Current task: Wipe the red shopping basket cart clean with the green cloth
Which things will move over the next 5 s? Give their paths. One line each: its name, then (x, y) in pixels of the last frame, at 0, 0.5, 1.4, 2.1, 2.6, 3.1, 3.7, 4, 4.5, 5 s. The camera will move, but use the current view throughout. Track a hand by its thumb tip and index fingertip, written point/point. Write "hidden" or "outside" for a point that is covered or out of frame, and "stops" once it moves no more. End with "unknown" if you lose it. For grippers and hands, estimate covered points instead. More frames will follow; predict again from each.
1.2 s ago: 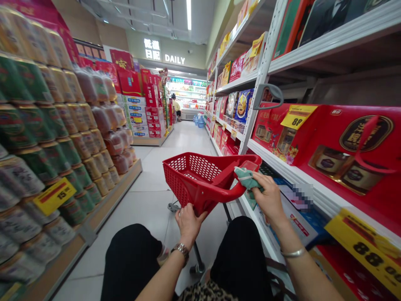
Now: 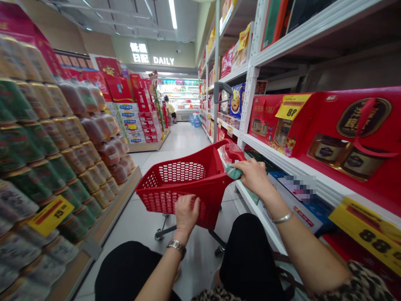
red shopping basket cart: (187, 186) (189, 190) (194, 185) (194, 193) (194, 193) (194, 193) (194, 193) (194, 193) (193, 191) (196, 188)
green cloth: (234, 171) (226, 173) (204, 205) (214, 254) (212, 258) (213, 253) (213, 237) (224, 206) (242, 174) (215, 186)
left hand: (189, 200)/(190, 199) (160, 197)/(160, 201) (190, 208)/(189, 197) (191, 254)/(195, 248) (189, 255)/(193, 249) (191, 250)/(193, 245) (198, 237)/(199, 235) (178, 217)/(176, 206) (148, 206)/(149, 206) (157, 204)/(156, 208)
right hand: (237, 176)/(224, 171) (228, 176)/(221, 175) (205, 205)/(197, 201) (283, 191)/(283, 199) (271, 200)/(278, 214) (249, 209)/(249, 217) (212, 250)/(203, 225) (230, 208)/(219, 201) (245, 180)/(238, 173) (215, 193)/(207, 188)

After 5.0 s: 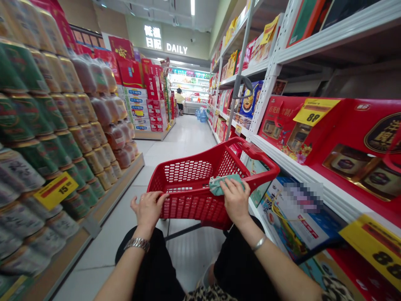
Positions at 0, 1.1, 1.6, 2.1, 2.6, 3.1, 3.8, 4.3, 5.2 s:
red shopping basket cart: (204, 184) (214, 173) (212, 172) (211, 173) (213, 178) (213, 176) (212, 179) (211, 179) (207, 181)
green cloth: (222, 184) (223, 186) (215, 190) (197, 195) (188, 201) (215, 190) (191, 208) (206, 205) (223, 197)
left hand: (161, 194)/(160, 197) (185, 214)/(185, 210) (180, 222)/(176, 207) (175, 212)/(176, 198) (170, 212)/(174, 199) (170, 209)/(171, 196) (168, 207)/(169, 195) (165, 206)/(165, 195) (160, 203)/(160, 193)
right hand: (222, 191)/(214, 185) (226, 194)/(217, 187) (216, 198)/(211, 190) (197, 205)/(191, 196) (188, 212)/(180, 206) (217, 200)/(210, 195) (189, 215)/(186, 213) (202, 211)/(198, 209) (222, 201)/(218, 199)

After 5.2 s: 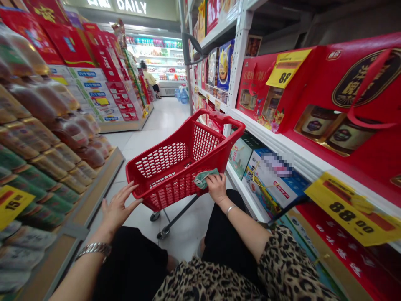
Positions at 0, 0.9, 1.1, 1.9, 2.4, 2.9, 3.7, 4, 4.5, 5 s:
green cloth: (204, 178) (172, 203) (185, 195) (228, 157) (221, 151) (216, 171) (228, 135) (227, 137) (219, 145) (207, 158)
right hand: (203, 182)/(199, 181) (166, 208)/(169, 210) (180, 200)/(180, 202) (229, 161)/(224, 158) (222, 158)/(217, 151) (219, 176)/(214, 173) (228, 138)/(224, 138) (226, 141)/(222, 141) (221, 147)/(217, 146) (207, 159)/(204, 157)

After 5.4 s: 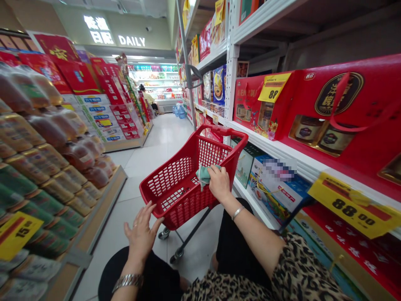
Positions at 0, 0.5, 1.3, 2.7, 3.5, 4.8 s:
green cloth: (204, 175) (197, 184) (175, 205) (184, 198) (216, 171) (240, 142)
right hand: (207, 178)/(202, 173) (199, 190)/(194, 182) (176, 208)/(171, 202) (186, 201)/(180, 198) (218, 173)/(212, 171) (242, 146)/(237, 143)

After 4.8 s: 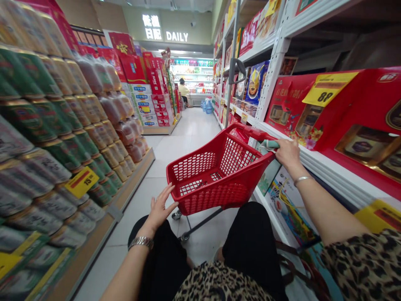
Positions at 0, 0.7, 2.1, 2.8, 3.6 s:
green cloth: (270, 145) (269, 147) (229, 171) (217, 175) (202, 193)
right hand: (271, 150)/(266, 146) (272, 154)/(265, 146) (232, 180)/(226, 170) (221, 183)/(215, 173) (204, 202)/(195, 195)

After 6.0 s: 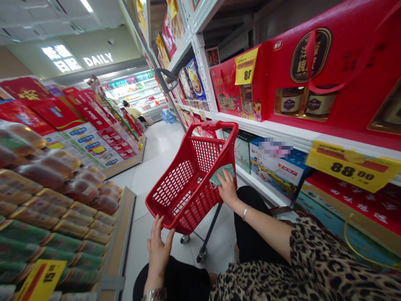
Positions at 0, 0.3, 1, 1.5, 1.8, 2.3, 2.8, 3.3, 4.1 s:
green cloth: (221, 175) (211, 188) (218, 188) (227, 178) (227, 178) (229, 173) (237, 154) (235, 159) (227, 176)
right hand: (216, 186)/(210, 175) (209, 199)/(198, 194) (214, 195)/(208, 195) (225, 186)/(217, 184) (225, 188)/(217, 181) (224, 181)/(220, 179) (235, 163)/(234, 151) (232, 170)/(230, 158) (222, 186)/(222, 174)

